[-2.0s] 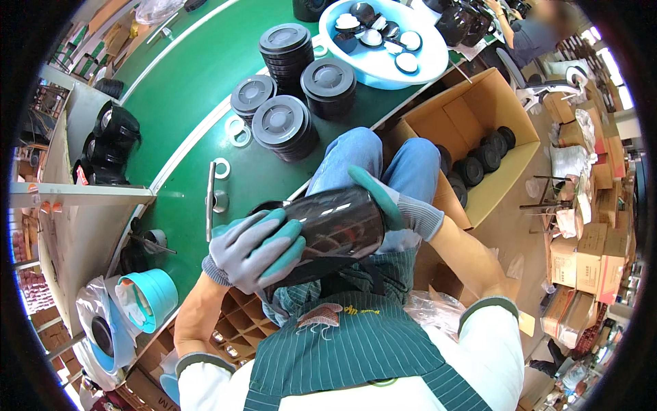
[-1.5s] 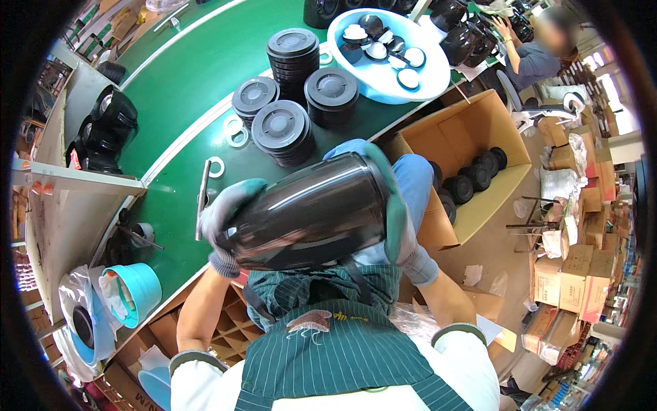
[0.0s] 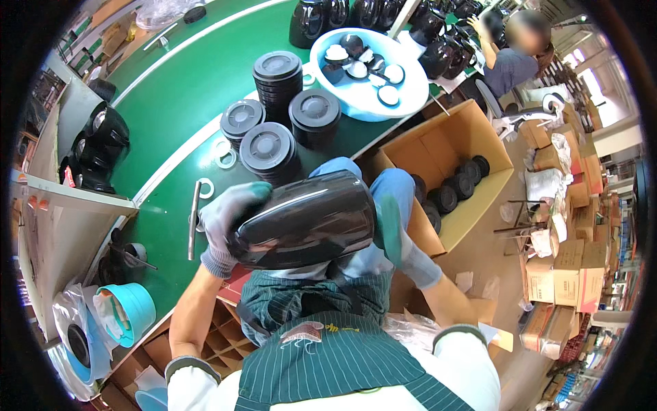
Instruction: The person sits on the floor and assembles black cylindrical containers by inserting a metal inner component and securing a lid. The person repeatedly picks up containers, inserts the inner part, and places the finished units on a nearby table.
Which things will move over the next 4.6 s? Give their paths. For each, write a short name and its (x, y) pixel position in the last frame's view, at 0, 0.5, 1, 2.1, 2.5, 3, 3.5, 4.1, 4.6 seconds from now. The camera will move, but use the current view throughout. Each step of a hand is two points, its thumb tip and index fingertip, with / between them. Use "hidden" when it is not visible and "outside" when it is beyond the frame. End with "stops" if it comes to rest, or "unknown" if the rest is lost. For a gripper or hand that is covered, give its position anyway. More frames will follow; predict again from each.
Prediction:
glossy black thermos jug: (303, 221) (291, 218) (311, 219) (385, 229) (352, 254) (353, 265) stops
metal T-handle socket wrench: (195, 220) (195, 220) (195, 220) (195, 220) (196, 215) (372, 217) (368, 227) (367, 220) (363, 249)
round black base cap: (370, 209) (359, 208) (384, 212) (411, 195) (354, 231) (357, 249) (345, 240) stops
left hand: (264, 214)/(265, 194) (254, 211)/(248, 186) (246, 200)/(264, 191) (330, 284)/(352, 278) (205, 230)/(190, 219) (341, 247)/(357, 202) (350, 195)/(352, 190) (423, 203)/(421, 211) (373, 212)/(382, 190)
right hand: (385, 203)/(359, 189) (380, 249)/(366, 172) (395, 248)/(382, 182) (431, 198)/(414, 197) (391, 222)/(370, 233) (413, 216)/(384, 192) (395, 250)/(377, 244) (328, 299)/(348, 280) (450, 202)/(423, 245)

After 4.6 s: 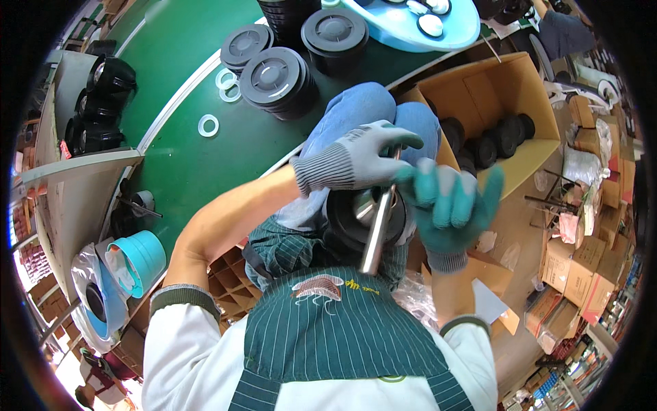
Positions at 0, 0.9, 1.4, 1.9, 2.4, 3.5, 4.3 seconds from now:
glossy black thermos jug: (357, 236) (370, 166) (324, 166) (348, 138) (368, 133) (366, 209) (397, 196)
metal T-handle socket wrench: (380, 214) (241, 181) (191, 169) stops
round black base cap: (361, 213) (460, 176) hidden hidden hidden hidden hidden
black and white stopper lid: (431, 26) (431, 26) (431, 26) (430, 23) (430, 90) (422, 237) (433, 220)
left hand: (400, 164)/(415, 136) (198, 144)/(187, 124) (281, 209)/(277, 191) (328, 171)/(307, 147) (363, 164)/(347, 142) (397, 218)/(395, 190) (393, 236)/(384, 216)
right hand: (501, 178)/(456, 227) (458, 199)/(442, 172) (386, 155)/(386, 138) (416, 18)/(440, 7) (415, 150)/(467, 91) (416, 269)/(410, 256) (419, 256)/(457, 190)

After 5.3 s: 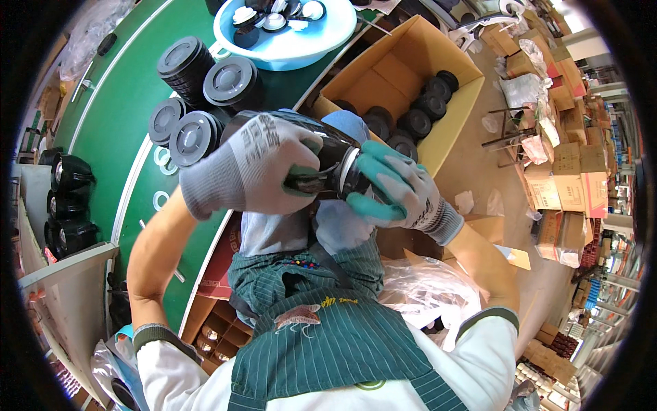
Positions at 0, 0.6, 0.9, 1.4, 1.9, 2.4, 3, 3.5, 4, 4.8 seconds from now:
glossy black thermos jug: (298, 144) (296, 181) (269, 166) (277, 166) (286, 147) (138, 64) (182, 18) (189, 13) stops
glossy black thermos jug: (72, 175) (72, 175) (72, 175) (72, 175) (72, 175) (72, 175) (72, 175) (64, 167) (73, 155) (244, 204)
black and white stopper lid: (356, 174) (353, 175) (347, 173) (347, 188) (370, 167) outside outside outside stops
left hand: (306, 192)/(295, 178) (293, 214)/(280, 190) (305, 230)/(292, 219) (304, 232)/(295, 215) (323, 210)/(317, 199) (180, 101)/(161, 100) (182, 23)/(178, 30) (79, 163)/(61, 163) (69, 194)/(63, 181) (221, 246)/(179, 203)
right hand: (370, 194)/(350, 197) (403, 175)/(397, 132) (351, 218)/(364, 131) (353, 196)/(372, 167) (355, 204)/(373, 137) (342, 133)/(301, 141) (372, 141)/(353, 143) (365, 131)/(349, 137) (234, 141)/(216, 112) (299, 219)/(308, 184)

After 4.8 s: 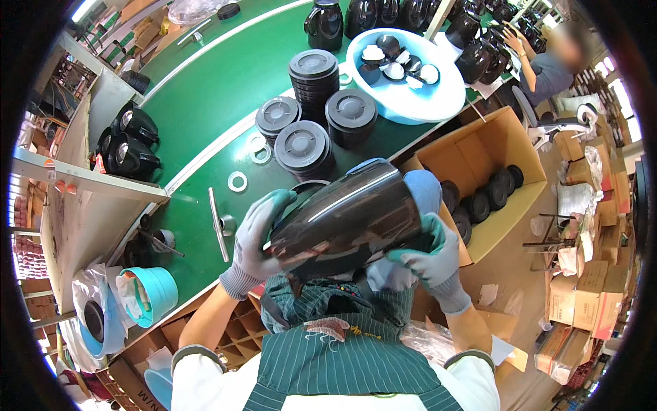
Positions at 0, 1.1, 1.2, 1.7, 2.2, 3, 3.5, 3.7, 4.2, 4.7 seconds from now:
glossy black thermos jug: (344, 224) (274, 221) (276, 228) (304, 225) (338, 208) (332, 242) (331, 232) (337, 228) (336, 221) (344, 222)
round black base cap: (302, 145) (303, 154) (295, 189) (358, 216) (416, 210) (401, 254) (413, 223) (406, 225) (417, 206) (413, 228)
left hand: (302, 249)/(287, 196) (273, 234)/(281, 215) (276, 233)/(285, 214) (286, 237)/(306, 216) (291, 208)/(302, 194) (321, 237)/(336, 218) (303, 221)/(313, 199) (305, 227)/(308, 186) (295, 204)/(296, 179) (298, 192)/(302, 173)
right hand: (388, 255)/(402, 230) (301, 199)/(298, 119) (301, 244)/(291, 152) (352, 290)/(351, 188) (391, 273)/(420, 174) (367, 309)/(402, 226) (399, 260)/(401, 168) (410, 203)/(387, 196) (408, 222)/(400, 192) (398, 286)/(420, 188)

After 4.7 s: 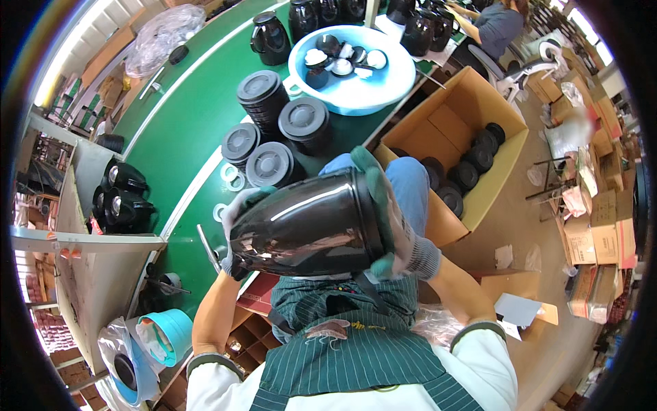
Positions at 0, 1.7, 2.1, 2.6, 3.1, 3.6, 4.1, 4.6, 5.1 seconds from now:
glossy black thermos jug: (305, 226) (337, 223) (404, 225) (397, 225) (366, 250) (358, 262) stops
metal T-handle socket wrench: (210, 252) (210, 252) (210, 252) (210, 252) (217, 247) (371, 217) (364, 231) (358, 222) (366, 227)
round black base cap: (370, 216) (409, 209) (425, 199) (444, 187) (366, 223) (361, 248) (356, 245) stops
left hand: (266, 209)/(267, 191) (307, 221)/(299, 184) (373, 270)/(381, 177) (343, 278)/(343, 233) (228, 248)/(219, 244) (353, 238)/(362, 209) (351, 214)/(353, 217) (368, 184)/(370, 192) (433, 190)/(435, 217)
right hand: (372, 275)/(366, 175) (423, 223)/(404, 201) (441, 204)/(416, 189) (439, 203)/(423, 173) (408, 199)/(376, 185) (425, 198)/(381, 186) (405, 225)/(380, 216) (404, 270)/(399, 261) (314, 293)/(319, 287)

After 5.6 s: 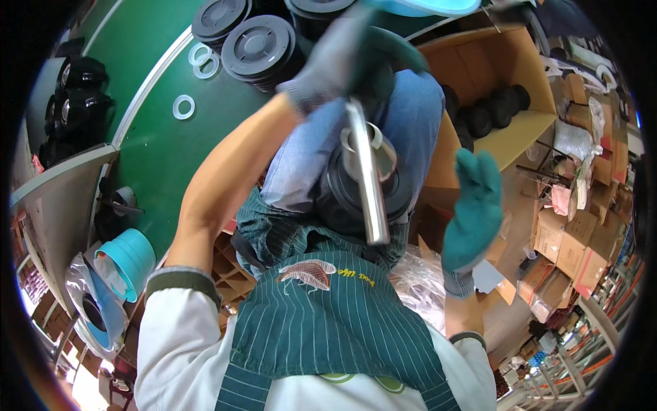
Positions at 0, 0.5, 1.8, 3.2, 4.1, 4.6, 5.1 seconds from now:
glossy black thermos jug: (354, 211) (350, 203) (315, 131) (343, 165) (282, 175) outside outside
metal T-handle socket wrench: (366, 170) (161, 157) stops
black and white stopper lid: hidden hidden outside (415, 169) (362, 202) hidden outside
left hand: (372, 49)/(400, 55) (173, 163)/(163, 160) (284, 163)/(268, 149) (338, 221)/(338, 211) (297, 208)/(303, 191) unknown
right hand: (469, 200)/(470, 157) (360, 231)/(365, 182) outside (434, 206)/(447, 157) (371, 175)/(333, 217) (400, 139)/(363, 150) (391, 121)/(364, 132)

